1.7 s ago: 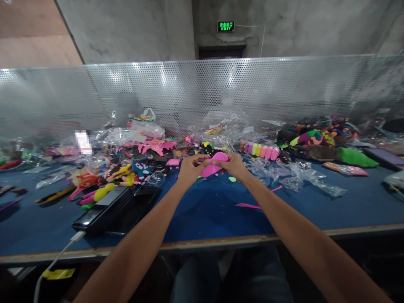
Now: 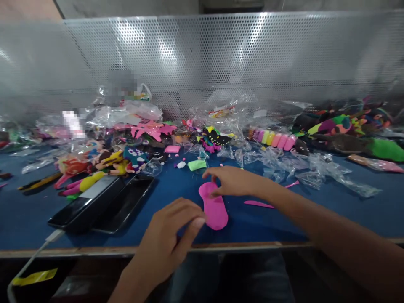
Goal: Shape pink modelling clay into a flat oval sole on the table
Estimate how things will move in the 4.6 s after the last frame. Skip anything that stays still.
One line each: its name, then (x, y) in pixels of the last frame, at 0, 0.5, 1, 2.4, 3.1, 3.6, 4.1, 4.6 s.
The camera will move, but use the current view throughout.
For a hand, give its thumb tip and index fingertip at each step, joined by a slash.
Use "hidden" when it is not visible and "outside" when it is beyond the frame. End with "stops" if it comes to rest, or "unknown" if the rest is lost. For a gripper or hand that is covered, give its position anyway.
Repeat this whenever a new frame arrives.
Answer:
pink plastic clay knife: (260, 204) (260, 204) (254, 207) (222, 222) (220, 225) (227, 227) (244, 223) (242, 221)
left hand: (200, 218)/(207, 223) (229, 246)/(234, 213) (205, 258)/(219, 249) (197, 224)/(208, 219) (199, 222)/(216, 217) (199, 224)/(215, 218) (198, 223)/(213, 219) (213, 227)/(223, 214)
right hand: (209, 197)/(202, 180) (266, 203)/(267, 209) (263, 205)/(251, 204) (237, 224)/(228, 224) (238, 231)/(230, 231) (246, 230)/(238, 231) (265, 219)/(259, 225) (252, 216)/(255, 224)

